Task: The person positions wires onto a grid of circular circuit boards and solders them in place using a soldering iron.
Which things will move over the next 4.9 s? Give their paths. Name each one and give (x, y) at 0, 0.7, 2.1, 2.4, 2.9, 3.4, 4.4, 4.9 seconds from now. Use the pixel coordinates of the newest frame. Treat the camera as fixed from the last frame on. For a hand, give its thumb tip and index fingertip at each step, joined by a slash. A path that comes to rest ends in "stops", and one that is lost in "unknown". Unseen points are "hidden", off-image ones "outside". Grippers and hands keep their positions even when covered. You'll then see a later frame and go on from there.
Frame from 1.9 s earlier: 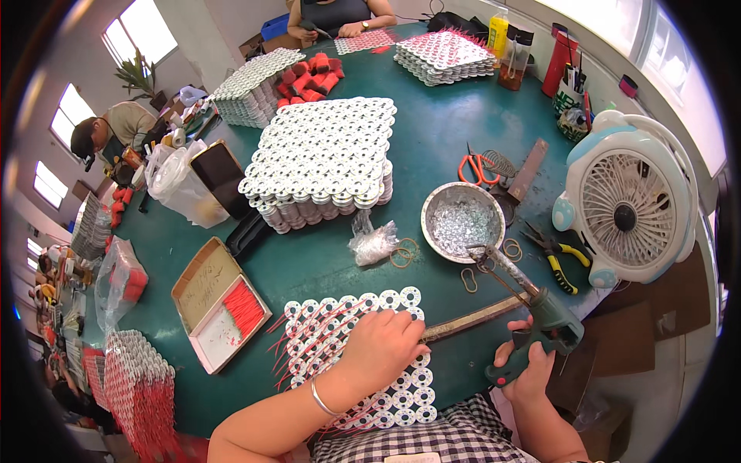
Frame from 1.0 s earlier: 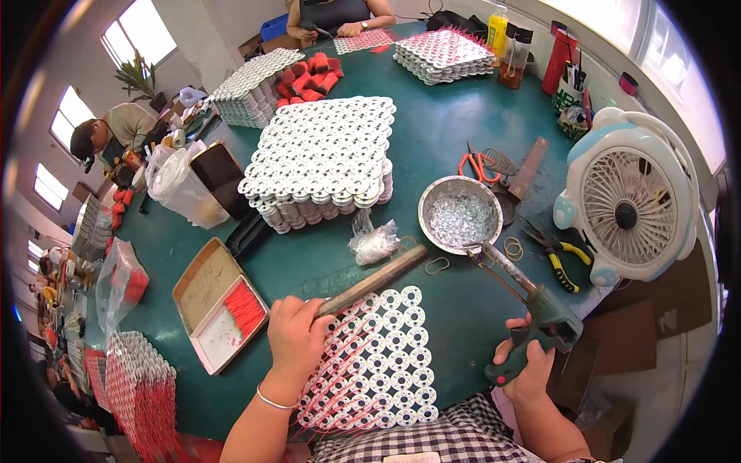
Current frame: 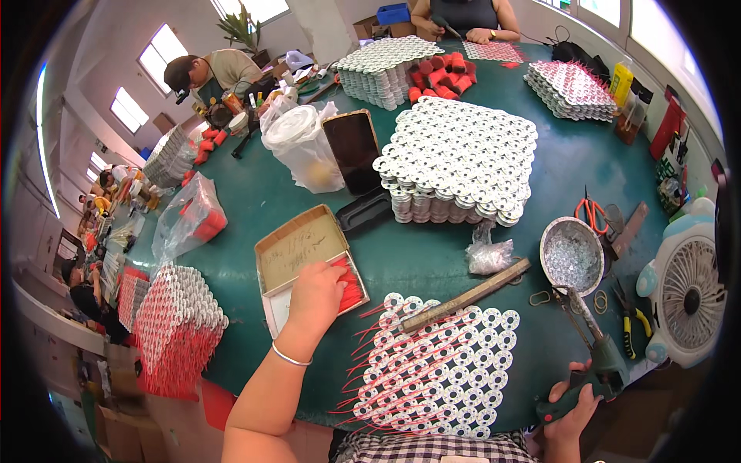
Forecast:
green soldering gun: (607, 359) (603, 352) (536, 354) (554, 347) (550, 419) (532, 430) (527, 426) (538, 431)
small bunch of red wires: hidden (342, 267) hidden hidden (448, 381) (457, 365) stops
left hand: (341, 283)/(343, 271) (340, 281)/(342, 271) (511, 415)/(515, 410) (506, 422)/(516, 418) (436, 386)/(445, 382) (446, 373)/(452, 368) stops

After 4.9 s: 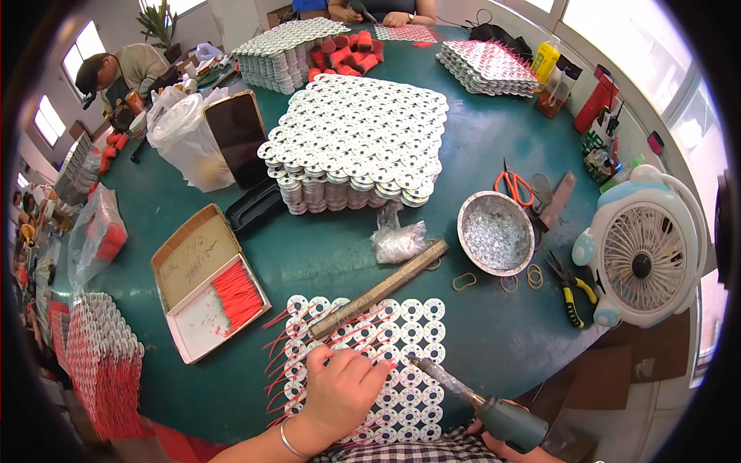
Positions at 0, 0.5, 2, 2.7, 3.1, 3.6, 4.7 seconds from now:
green soldering gun: (496, 414) (479, 416) (475, 421) (479, 420) (489, 420) (476, 425) (481, 430)
small bunch of red wires: (390, 366) (384, 379) (388, 383) (387, 382) (384, 393) (382, 396) (387, 403)
left hand: (378, 377)/(383, 370) (370, 389)/(377, 383) (377, 392)/(381, 390) (380, 390)/(380, 388) (373, 399)/(378, 396) (369, 408)/(377, 401) (375, 413)/(385, 408)
right hand: (473, 439)/(481, 408) (462, 436)/(471, 410) (469, 441)/(472, 426) (474, 444)/(471, 423) (477, 446)/(475, 425) (468, 448)/(468, 432) (474, 450)/(473, 438)

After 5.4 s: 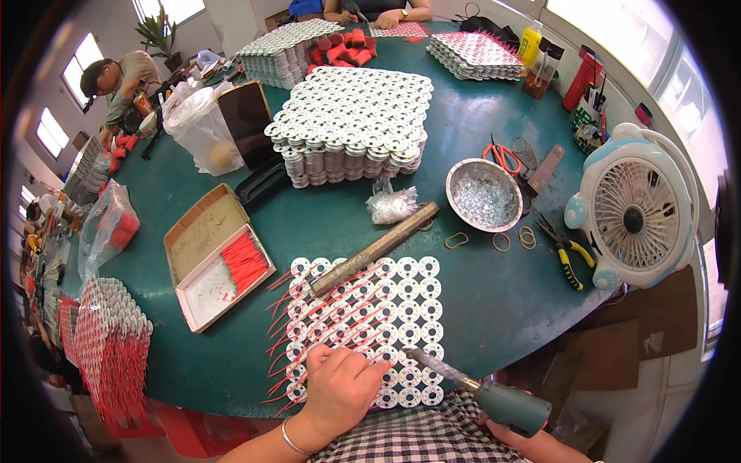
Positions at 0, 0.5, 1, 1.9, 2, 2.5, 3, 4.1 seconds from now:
green soldering gun: (496, 398) (508, 387) (533, 354) (520, 293) (514, 297) (494, 302) (490, 303) (498, 312)
small bunch of red wires: (389, 365) (358, 383) (384, 351) (403, 276) (403, 275) (401, 275) (399, 276) (404, 281)
left hand: (378, 375)/(386, 370) (350, 387)/(352, 382) (370, 357)/(373, 351) (389, 287)/(399, 280) (390, 286)/(399, 279) (389, 288)/(398, 279) (390, 289)/(397, 279) (394, 294)/(400, 287)
right hand: (487, 423)/(482, 402) (496, 413)/(492, 391) (519, 390)/(514, 360) (525, 325)/(516, 294) (519, 327)/(511, 297) (502, 333)/(494, 306) (499, 334)/(492, 307) (504, 343)/(498, 316)

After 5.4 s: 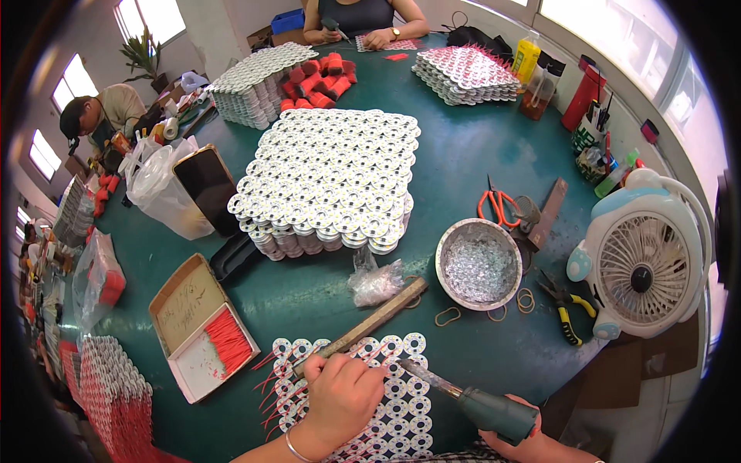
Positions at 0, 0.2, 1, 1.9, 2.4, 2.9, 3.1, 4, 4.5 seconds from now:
green soldering gun: (478, 405) (474, 404) (501, 400) (480, 411) (501, 420) (477, 423) (474, 423) (486, 429) (481, 428)
small bunch of red wires: (386, 369) (384, 370) (378, 387) (395, 374) (387, 384) (388, 386) (387, 386) (394, 393) (393, 392)
left hand: (378, 382)/(382, 375) (378, 382)/(383, 375) (368, 398)/(376, 394) (387, 384)/(392, 379) (383, 394)/(387, 389) (382, 397)/(385, 393) (382, 397)/(386, 393) (386, 405)/(393, 401) (385, 405)/(393, 400)
right hand: (476, 429)/(489, 404) (472, 431)/(485, 403) (493, 429)/(487, 414) (476, 436)/(488, 410) (484, 439)/(490, 417) (474, 445)/(481, 422) (474, 441)/(481, 420) (483, 446)/(490, 425) (480, 447)/(479, 433)

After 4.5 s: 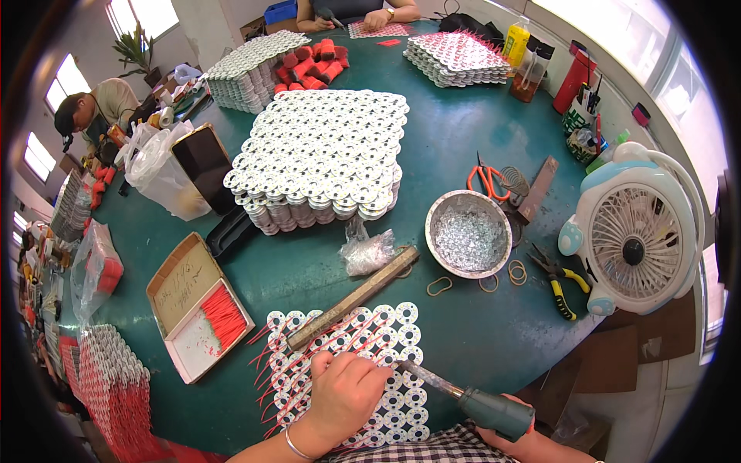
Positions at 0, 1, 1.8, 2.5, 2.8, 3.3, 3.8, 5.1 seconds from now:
green soldering gun: (478, 405) (504, 375) (506, 349) (490, 360) (463, 366) (465, 367) (501, 362) (482, 417)
small bunch of red wires: hidden hidden (215, 300) (371, 395) (404, 404) (433, 402) (406, 407) (388, 385)
left hand: (380, 380)/(388, 375) (228, 310)/(228, 303) (216, 306)/(216, 299) (357, 404)/(368, 390) (398, 412)/(404, 406) (429, 412)/(440, 405) (403, 419)/(411, 407) (377, 397)/(383, 391)
right hand: (478, 425)/(476, 410) (488, 403)/(486, 392) (493, 380)/(494, 388) (477, 402)/(470, 372) (456, 413)/(446, 371) (456, 413)/(443, 369) (487, 410)/(472, 369) (476, 439)/(481, 409)

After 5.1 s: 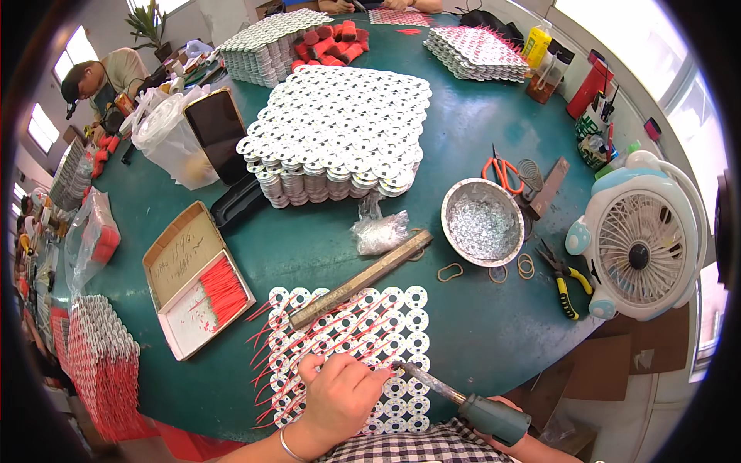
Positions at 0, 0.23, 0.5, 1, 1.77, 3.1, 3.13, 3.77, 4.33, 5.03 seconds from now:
green soldering gun: (478, 411) (475, 415) (490, 415) (483, 416) (494, 414) (500, 418) (498, 419) (485, 422) (494, 421) (495, 419)
small bunch of red wires: (390, 372) (389, 371) (388, 371) (393, 374) (392, 374) (387, 388) (388, 389) (396, 391) (391, 386) (392, 395)
left hand: (378, 383)/(385, 377) (378, 382)/(384, 377) (377, 382)/(385, 376) (381, 385)/(389, 381) (383, 385)/(388, 381) (375, 399)/(384, 392) (376, 401)/(386, 394) (384, 400)/(391, 394) (385, 397)/(391, 392) (382, 405)/(389, 401)
right hand: (471, 433)/(478, 403) (483, 425)/(478, 404) (502, 406)/(479, 409) (477, 438)/(483, 407) (479, 433)/(480, 414) (486, 439)/(482, 425) (487, 440)/(483, 425) (474, 442)/(477, 425) (482, 443)/(480, 434) (476, 436)/(484, 415)

